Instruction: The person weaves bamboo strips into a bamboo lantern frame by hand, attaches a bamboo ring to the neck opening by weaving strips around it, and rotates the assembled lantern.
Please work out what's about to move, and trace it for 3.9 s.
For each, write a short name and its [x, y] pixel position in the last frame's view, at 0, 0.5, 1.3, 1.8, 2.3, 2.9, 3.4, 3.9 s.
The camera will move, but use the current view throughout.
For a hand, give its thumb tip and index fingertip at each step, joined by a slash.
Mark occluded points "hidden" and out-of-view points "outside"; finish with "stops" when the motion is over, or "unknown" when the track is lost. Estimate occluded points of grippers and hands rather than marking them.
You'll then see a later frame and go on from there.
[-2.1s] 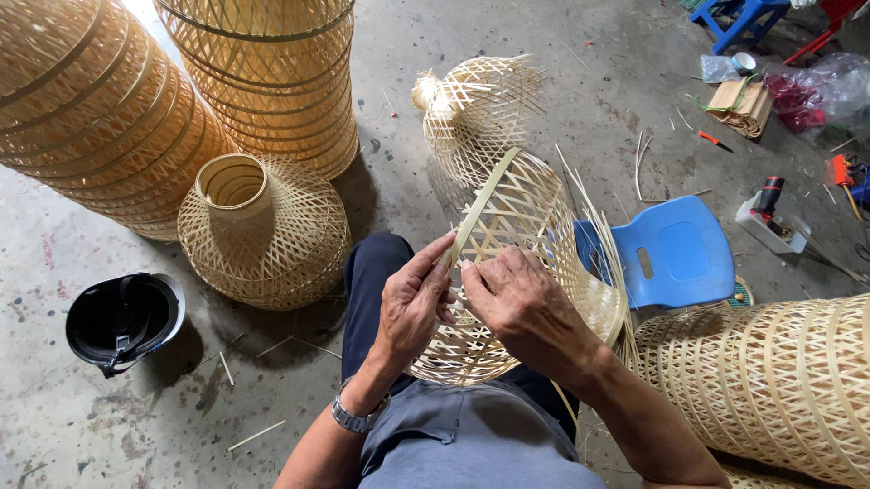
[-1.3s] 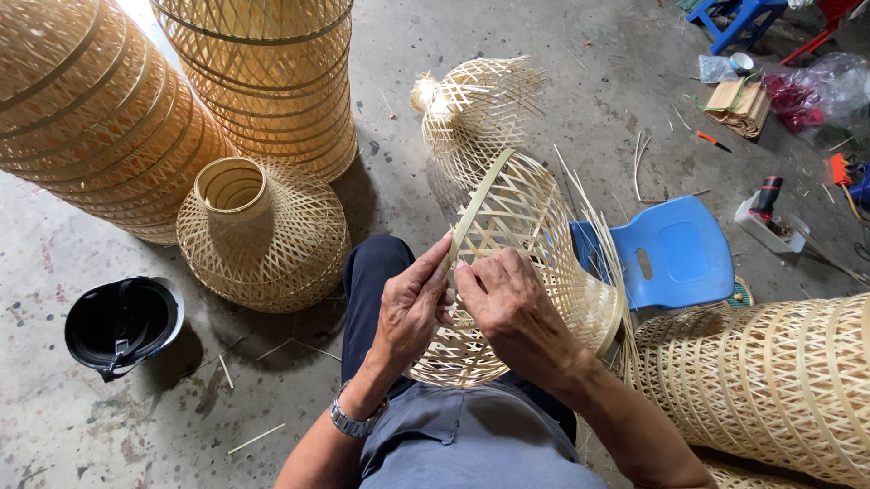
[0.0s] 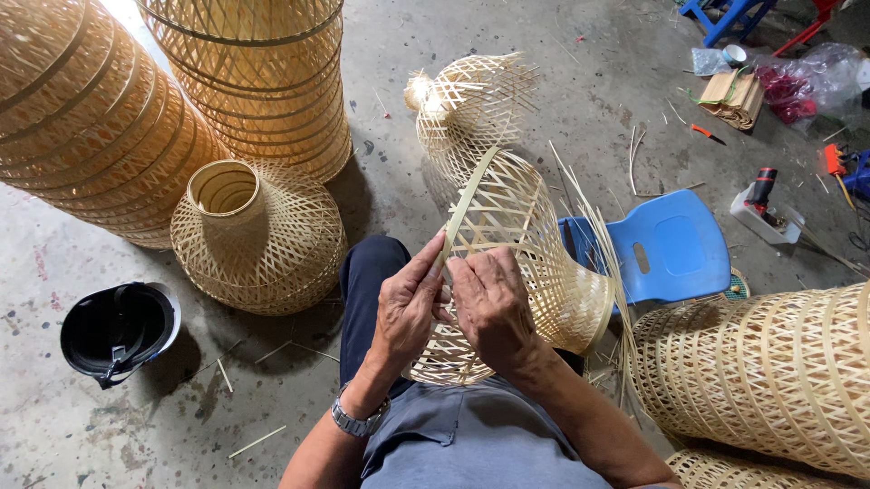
bell-shaped woven bamboo lantern frame: [511, 266] [512, 266] [514, 268] [513, 270] [514, 269] [477, 253] [471, 254] [503, 254]
thin bamboo strip: hidden hidden [554, 355] [553, 357] [556, 358] [500, 324] [501, 327] [527, 309]
left hand: [440, 269]/[445, 234] [440, 268]/[447, 237] [445, 265]/[449, 235] [446, 264]/[448, 235] [444, 265]/[448, 236] [395, 242]/[392, 212] [407, 258]/[393, 219] [419, 260]/[428, 233]
right hand: [456, 284]/[453, 259] [463, 276]/[465, 267] [459, 280]/[469, 280] [457, 280]/[469, 279] [460, 285]/[469, 281] [539, 271]/[574, 245] [544, 281]/[577, 257] [469, 288]/[480, 262]

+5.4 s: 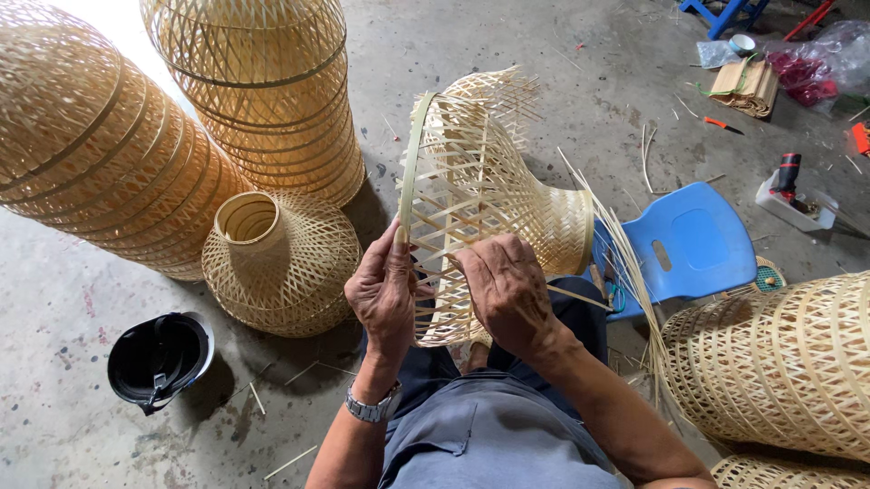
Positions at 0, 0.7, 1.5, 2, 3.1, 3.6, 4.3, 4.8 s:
bell-shaped woven bamboo lantern frame: [478, 217] [445, 215] [443, 268] [438, 270] [414, 245] [421, 233] [424, 231] [428, 230]
thin bamboo strip: [530, 281] [492, 256] [502, 275] [493, 286] [486, 295] [490, 304] [478, 323] [471, 345]
left hand: [401, 246]/[401, 220] [357, 240]/[347, 216] [371, 279]/[390, 257] [379, 292]/[396, 269] [359, 305]/[366, 279] [339, 308]/[347, 280] [330, 318]/[332, 288] [333, 320]/[337, 287]
right hand: [465, 272]/[460, 249] [558, 238]/[591, 213] [544, 229]/[552, 206] [473, 299]/[456, 279] [484, 303]/[482, 291] [500, 317]/[489, 295] [497, 344]/[481, 313] [493, 367]/[479, 334]

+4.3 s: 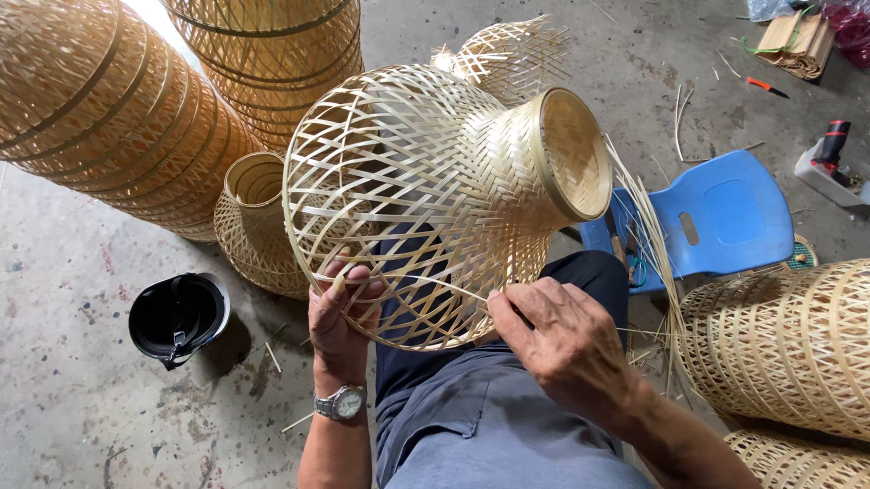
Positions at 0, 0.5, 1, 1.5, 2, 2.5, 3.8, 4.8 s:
thin bamboo strip: [492, 302] [484, 325] [489, 315] [493, 312] [510, 276] [574, 264] [614, 266] [590, 293]
left hand: [339, 289]/[341, 259] [341, 292]/[346, 258] [344, 290]/[348, 257] [345, 290]/[351, 259] [349, 285]/[356, 257] [354, 287]/[360, 262] [356, 293]/[361, 266] [341, 305]/[345, 272]
right hand: [511, 324]/[496, 292] [506, 349]/[493, 314] [511, 343]/[494, 305] [515, 336]/[498, 302] [517, 286]/[511, 272] [499, 267]/[505, 258] [503, 267]/[509, 256] [512, 310]/[506, 281]

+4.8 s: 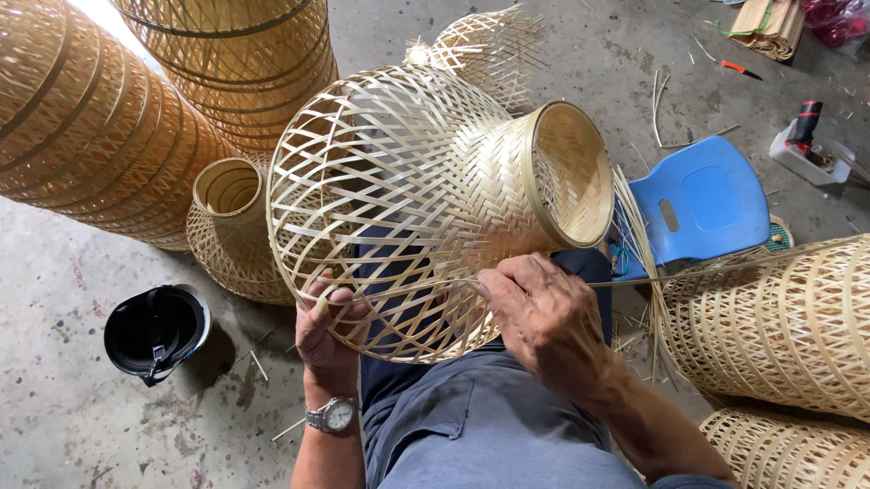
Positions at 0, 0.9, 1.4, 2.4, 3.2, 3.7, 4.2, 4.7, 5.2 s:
bell-shaped woven bamboo lantern frame: [427, 209] [417, 209] [398, 196] [356, 152] [364, 140] [364, 148] [442, 173] [561, 203] [555, 244]
thin bamboo strip: [571, 284] [581, 266] [568, 260] [511, 233] [484, 256] hidden hidden hidden hidden
left hand: [324, 308]/[326, 274] [333, 307]/[336, 278] [353, 304]/[353, 282] [419, 304]/[413, 283] [445, 270]/[442, 253] [405, 261]/[407, 244] [395, 246]/[392, 227] [408, 285]/[408, 257] [559, 174]/[538, 169]
right hand: [495, 305]/[486, 276] [491, 273]/[488, 256] [490, 259]/[494, 256] [498, 211]/[498, 205] [507, 185]/[507, 182] [691, 107]/[688, 110] [582, 126]/[586, 93] [581, 113]/[586, 110] [605, 139]/[616, 104]

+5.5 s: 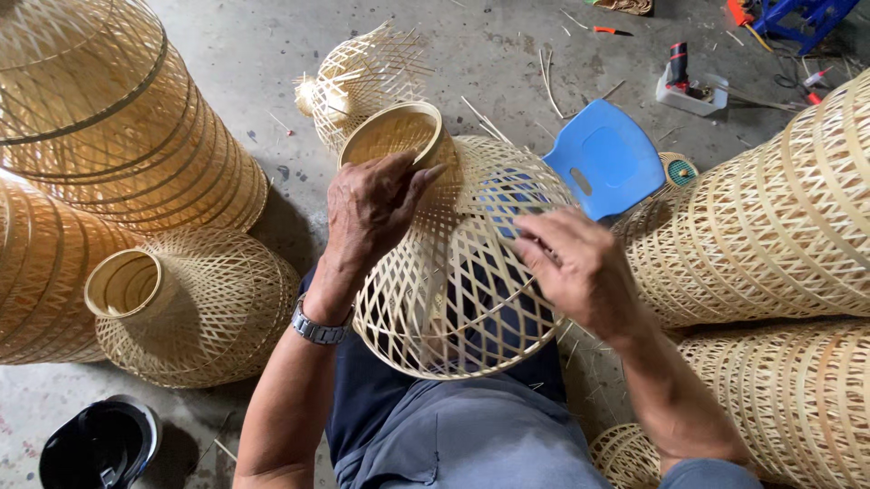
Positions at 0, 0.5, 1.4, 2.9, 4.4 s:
bell-shaped woven bamboo lantern frame: [455, 250] [455, 266] [451, 268] stops
left hand: [438, 171]/[408, 184] [447, 182]/[429, 182] [451, 190]/[437, 187] [451, 194]/[433, 199] [455, 195]/[430, 204]
right hand: [514, 245]/[516, 226] [510, 252]/[506, 227] [524, 267]/[509, 256] [514, 276]/[508, 262] [522, 275]/[526, 285]

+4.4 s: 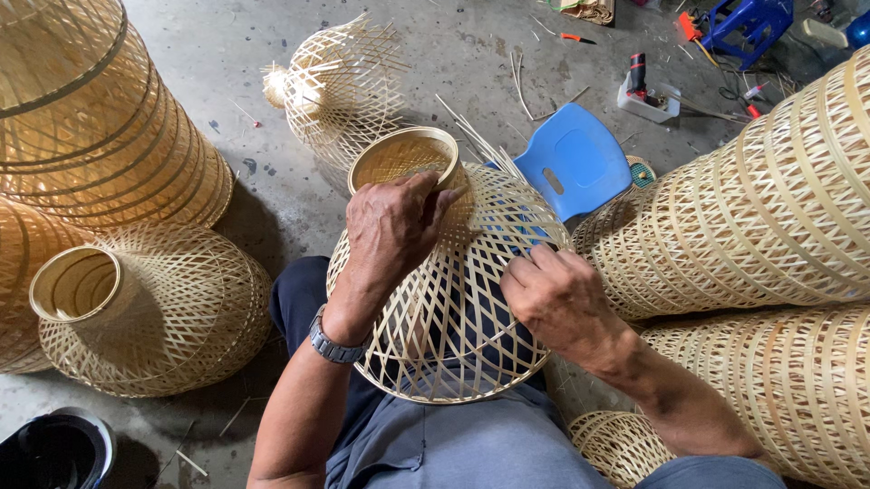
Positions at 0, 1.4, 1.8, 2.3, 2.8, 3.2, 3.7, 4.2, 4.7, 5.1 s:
bell-shaped woven bamboo lantern frame: [449, 272] [451, 268] [452, 265] [450, 278] [454, 287] [452, 291] [450, 290] [450, 295] stops
left hand: [458, 190]/[430, 200] [439, 186]/[423, 183] [438, 184]/[417, 182] [408, 186]/[399, 173] [407, 204]/[397, 185] [408, 209]/[396, 193] [404, 209]/[392, 193] [404, 213]/[390, 201] [414, 253]/[382, 211] [415, 259]/[380, 220]
right hand: [518, 273]/[521, 282] [503, 269]/[503, 258] [498, 263]/[500, 249] [491, 322]/[487, 283] [486, 335]/[481, 293] [488, 307]/[477, 268] [484, 319]/[475, 239] [488, 283]/[482, 240] [489, 276]/[480, 257] [484, 271]/[474, 257]

